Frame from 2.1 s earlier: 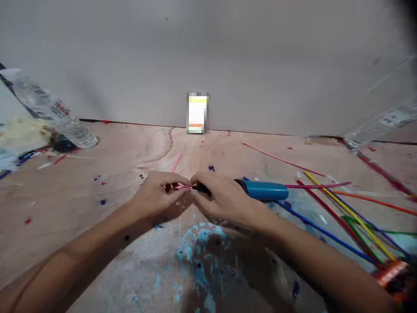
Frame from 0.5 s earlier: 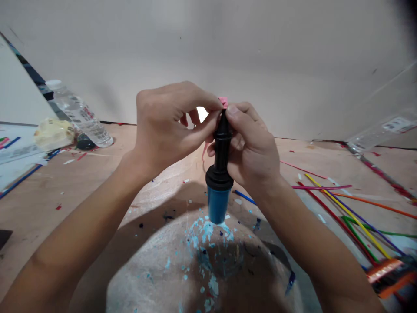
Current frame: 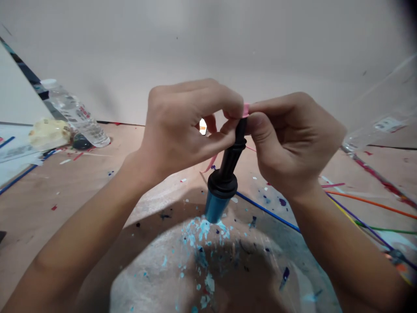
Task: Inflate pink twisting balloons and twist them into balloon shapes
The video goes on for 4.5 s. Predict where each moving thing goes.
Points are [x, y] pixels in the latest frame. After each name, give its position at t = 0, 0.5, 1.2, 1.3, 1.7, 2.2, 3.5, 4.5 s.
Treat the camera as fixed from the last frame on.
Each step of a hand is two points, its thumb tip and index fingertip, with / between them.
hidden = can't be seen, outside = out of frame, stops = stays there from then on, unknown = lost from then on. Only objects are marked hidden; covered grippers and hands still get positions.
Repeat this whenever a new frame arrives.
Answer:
pink twisting balloon: [246, 110] [255, 116] [258, 122] [259, 125] [255, 131] [252, 117] hidden [148, 129]
blue and black hand pump: [222, 186] [224, 189] [223, 192] [224, 193] [224, 194] [222, 191] [182, 183] [186, 195]
left hand: [242, 117]/[234, 123] [246, 125]/[246, 126] [227, 144]/[234, 143] [230, 145]/[233, 147] [230, 154]/[235, 156] [261, 120]/[274, 139] unknown
right hand: [252, 115]/[244, 115] [256, 129]/[249, 123] [281, 121]/[295, 145] unknown

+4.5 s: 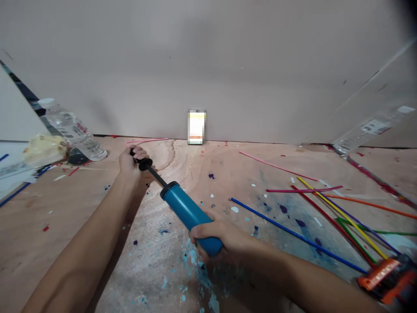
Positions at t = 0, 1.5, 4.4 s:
blue and black hand pump: [184, 209] [197, 208] [184, 218]
left hand: [135, 144]/[132, 148] [143, 154]/[141, 158] [168, 158]/[168, 161]
right hand: [191, 234]/[189, 220] [207, 224]/[201, 215] [182, 251]/[183, 240]

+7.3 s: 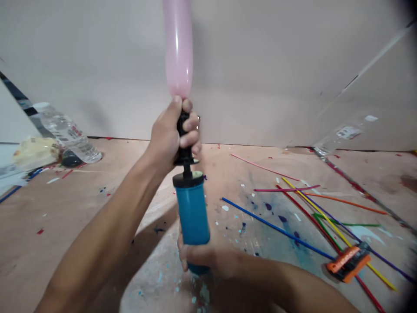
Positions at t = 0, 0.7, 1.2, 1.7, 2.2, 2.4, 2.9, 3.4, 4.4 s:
pink twisting balloon: [179, 43] [154, 68] [177, 68] [160, 60] [170, 66] [156, 59] [162, 56] [144, 28] [249, 72]
blue and black hand pump: hidden [146, 272] [189, 243] [170, 295] [185, 256] [165, 307] [193, 261] [191, 265] [276, 206]
left hand: [176, 88]/[185, 107] [159, 136]/[160, 142] [192, 160]/[193, 168] [171, 153]/[168, 156] [186, 161]/[185, 166] [165, 152]/[164, 156] [185, 163]/[187, 169] [189, 167]/[187, 176] [175, 190]/[169, 196]
right hand: [178, 258]/[184, 251] outside [187, 241]/[184, 256] outside [177, 248]/[172, 264] outside [181, 238]/[179, 241] [182, 206]/[176, 230] [219, 190]/[217, 176]

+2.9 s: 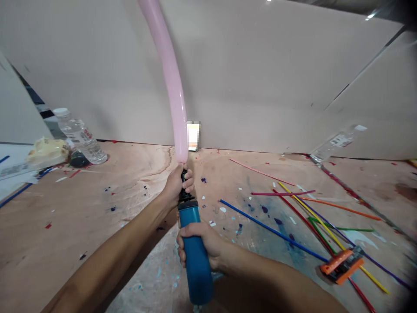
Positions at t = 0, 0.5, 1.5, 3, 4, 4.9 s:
pink twisting balloon: [171, 74] [157, 53] [244, 87] [227, 172] [187, 156] [284, 154]
blue and black hand pump: [193, 239] [191, 245] [267, 201] [252, 193] stops
left hand: [187, 165]/[189, 170] [190, 169]/[189, 177] [177, 190]/[171, 196] [112, 161]/[110, 166] [81, 161]/[83, 170] [162, 189]/[161, 190]
right hand: [182, 233]/[180, 236] [183, 204]/[177, 226] [218, 191]/[216, 178] [218, 176]/[217, 170] [249, 167]/[251, 160] [187, 176]/[182, 169]

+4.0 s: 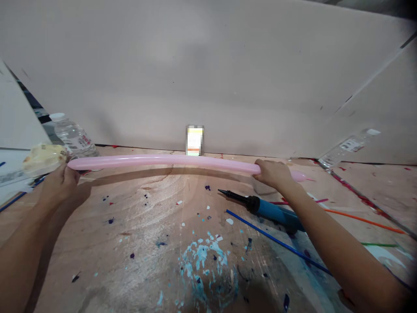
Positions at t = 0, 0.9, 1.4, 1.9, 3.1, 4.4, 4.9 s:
pink twisting balloon: [189, 162] [297, 162] [276, 175] [196, 165] [301, 209] [296, 213] [292, 203]
left hand: [75, 168]/[77, 178] [163, 199]/[161, 200] [137, 180]/[133, 183] [78, 163]/[79, 167] [181, 188]/[169, 204] [182, 183]/[187, 192] [186, 197]/[179, 212]
right hand: [255, 173]/[257, 166] [189, 185]/[184, 176] [233, 171]/[231, 166] [280, 174]/[280, 171] [195, 192]/[198, 195] [191, 194]/[190, 196] [191, 201]/[189, 202]

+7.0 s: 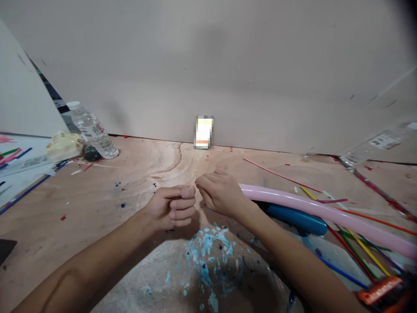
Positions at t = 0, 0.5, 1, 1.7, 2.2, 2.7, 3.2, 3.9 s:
pink twisting balloon: [309, 207] [315, 214] [314, 245] [307, 218] [313, 223] [310, 227] [309, 240] [309, 243]
left hand: [191, 193]/[181, 197] [181, 167]/[185, 170] [188, 181]/[194, 177] [188, 185]/[185, 191] [192, 178]/[191, 190] [187, 176]/[189, 182] [185, 172]/[190, 172] [186, 164]/[189, 170]
right hand: [201, 186]/[202, 191] [190, 187]/[195, 202] [191, 184]/[192, 195] [193, 191]/[195, 197] [195, 187]/[192, 195] [192, 184]/[192, 188] [191, 186]/[191, 194] [193, 184]/[195, 194]

